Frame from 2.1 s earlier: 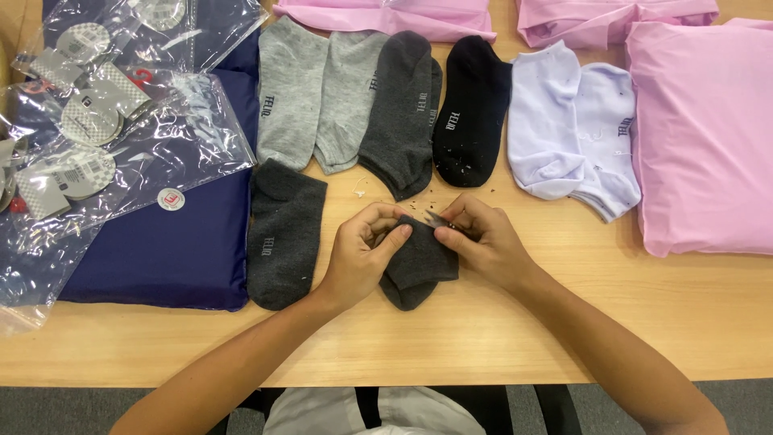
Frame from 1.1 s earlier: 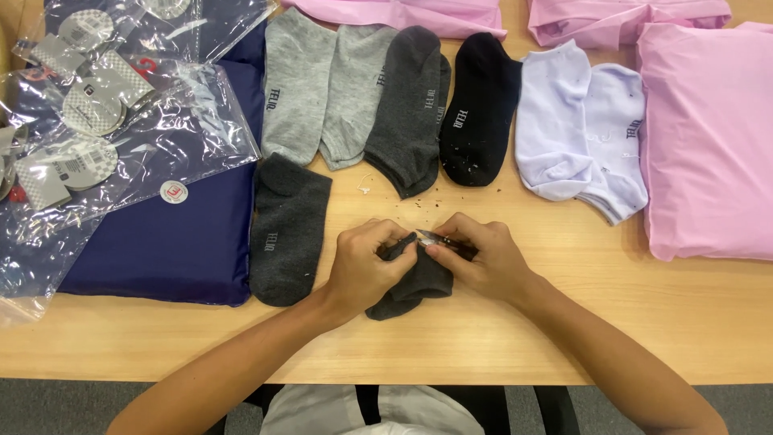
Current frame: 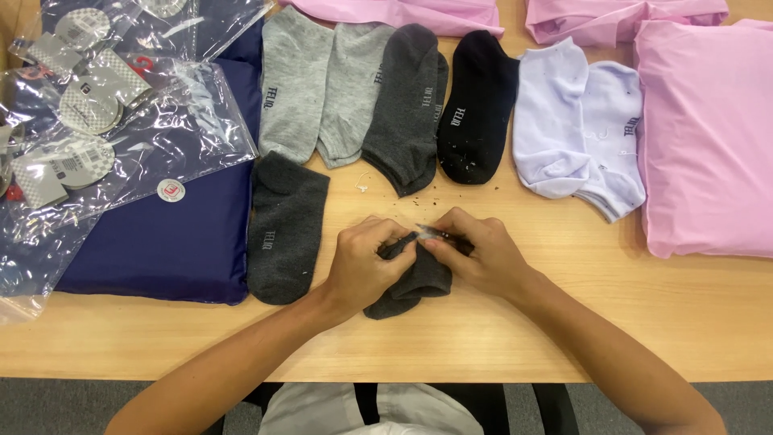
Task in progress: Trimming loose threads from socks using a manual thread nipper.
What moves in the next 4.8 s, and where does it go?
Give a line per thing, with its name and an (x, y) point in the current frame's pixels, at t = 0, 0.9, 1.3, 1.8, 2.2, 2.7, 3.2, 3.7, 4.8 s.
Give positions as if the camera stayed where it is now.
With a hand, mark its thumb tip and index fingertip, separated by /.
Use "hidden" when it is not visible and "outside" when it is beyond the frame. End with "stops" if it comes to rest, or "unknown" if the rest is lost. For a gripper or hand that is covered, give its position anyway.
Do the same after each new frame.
dark gray ankle sock: (412, 277) (412, 277) (412, 277) (412, 265) (414, 249) (411, 248) (409, 249) (411, 257) (410, 260)
metal thread nipper: (444, 237) (444, 236) (445, 238) (455, 219) (468, 213) (472, 218) (462, 226) (459, 236) (452, 229)
left hand: (414, 242)/(409, 237) (414, 243)/(409, 238) (416, 242)/(410, 239) (413, 227)/(408, 233) (393, 206)/(397, 212) (421, 234)/(418, 203) (413, 229)/(407, 190) (419, 229)/(438, 204) (422, 240)/(420, 203)
right hand: (428, 244)/(435, 236) (430, 243)/(437, 235) (430, 240)/(433, 244) (445, 220)/(443, 205) (442, 263)/(451, 194) (436, 228)/(440, 222) (446, 224)/(441, 200) (438, 233)/(437, 218) (433, 234)/(438, 214)

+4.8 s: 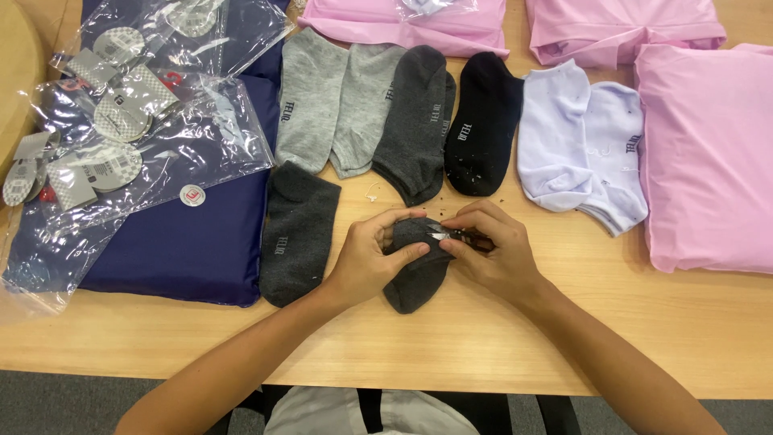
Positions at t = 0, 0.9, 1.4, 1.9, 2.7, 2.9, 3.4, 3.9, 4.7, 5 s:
metal thread nipper: (458, 237) (460, 240) (462, 239) (476, 223) (463, 232) (461, 238) (456, 242) (454, 243) (459, 242) (461, 238)
left hand: (428, 247)/(427, 211) (430, 250)/(430, 214) (429, 247)/(427, 212) (430, 247)/(430, 213) (427, 247)/(437, 220) (424, 242)/(435, 222) (424, 241)/(432, 232) stops
right hand: (439, 242)/(444, 223) (446, 240)/(449, 230) (449, 240)/(452, 230) (459, 221)/(466, 208) (448, 234)/(451, 219) (444, 240)/(448, 223) (438, 248)/(442, 229) (441, 248)/(444, 233) (444, 243)/(448, 233) (447, 239)/(451, 230)

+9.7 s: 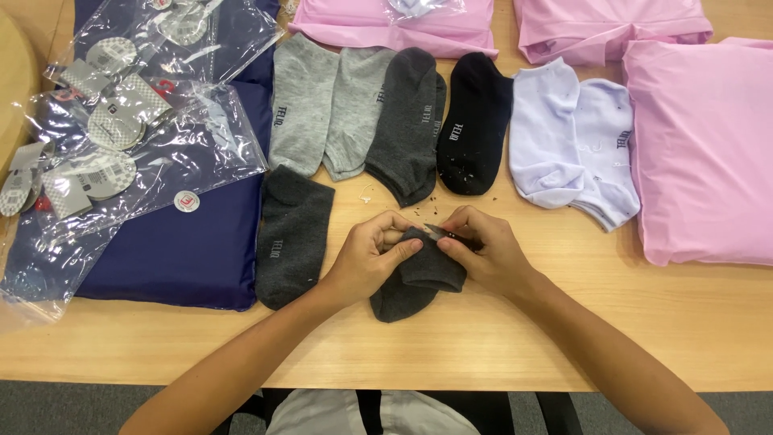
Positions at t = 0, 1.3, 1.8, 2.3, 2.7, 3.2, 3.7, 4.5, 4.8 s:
metal thread nipper: (453, 237) (457, 231) (460, 227) (459, 227) (461, 226) (465, 216) (464, 218) (463, 217) (470, 210)
left hand: (422, 242)/(424, 232) (419, 240)/(422, 221) (417, 239)/(420, 219) (414, 242)/(419, 221) (413, 241)/(419, 217) (412, 241)/(417, 216) (410, 240)/(414, 209) (419, 248)/(439, 197) (416, 253)/(440, 212)
right hand: (438, 242)/(445, 230) (444, 237)/(447, 224) (444, 231)/(452, 221) (443, 236)/(451, 221) (450, 225)/(453, 224) (456, 216)/(455, 215) (455, 218)/(453, 221) (460, 223)/(458, 217) (466, 213)/(464, 212)

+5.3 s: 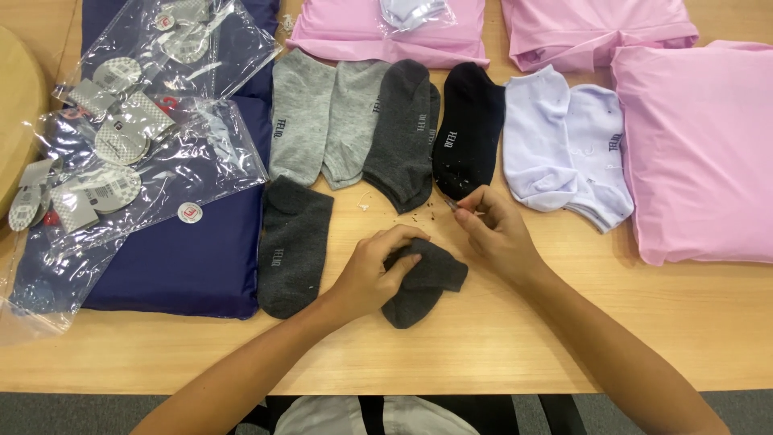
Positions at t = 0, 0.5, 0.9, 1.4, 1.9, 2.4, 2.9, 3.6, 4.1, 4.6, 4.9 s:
dark gray ankle sock: (422, 279) (415, 258) (413, 264) (416, 272) (415, 274) (415, 275) (416, 276) stops
metal thread nipper: (465, 211) (462, 227) (459, 225) (454, 241) (448, 242) (447, 241) (445, 241) (447, 243) (445, 247) (443, 249) (441, 242)
left hand: (414, 257)/(432, 237) (419, 239)/(407, 206) (418, 245)/(417, 226) (425, 250)/(425, 239) (427, 249)/(426, 235) (428, 247)/(429, 242) (427, 249)/(424, 251) (426, 254)/(416, 262) (429, 256)/(413, 266) (431, 256)/(413, 265) (427, 250)/(418, 263)
right hand: (460, 214)/(459, 212) (444, 242)/(447, 220) (444, 235)/(443, 215) (436, 243)/(435, 243) (433, 245)/(433, 240) (430, 243)/(431, 238) (432, 245)/(431, 241) (433, 246)/(432, 241) (432, 247)/(427, 241) (429, 247)/(426, 248) (434, 246)/(432, 247)

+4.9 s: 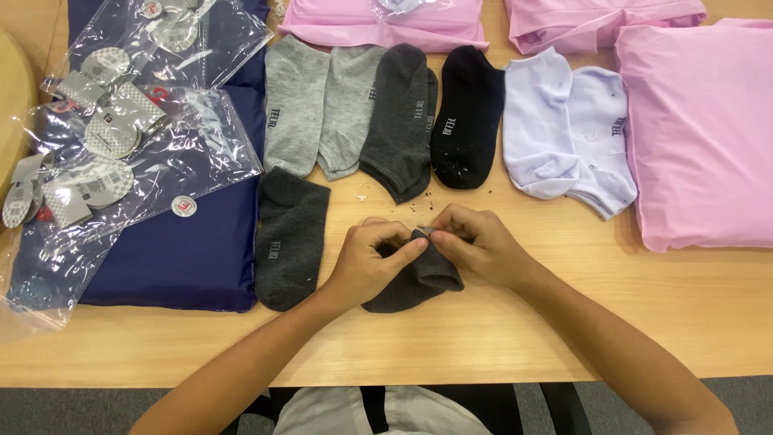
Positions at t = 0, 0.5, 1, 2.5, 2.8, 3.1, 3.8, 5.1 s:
metal thread nipper: (440, 232) (456, 221) (444, 228) (441, 238) (443, 235) (443, 239) (454, 224) (452, 223)
left hand: (425, 240)/(416, 254) (424, 234)/(426, 227) (423, 245)/(412, 259) (421, 241)/(419, 237) (423, 243)/(421, 241) (424, 244)/(421, 241) (421, 233)/(412, 238) (417, 231)/(413, 230)
right hand: (432, 236)/(430, 237) (431, 247)/(436, 209) (442, 230)/(436, 231) (433, 240)/(431, 237) (433, 238)/(432, 236) (429, 242)/(430, 238) (435, 253)/(438, 207) (442, 222)/(442, 221)

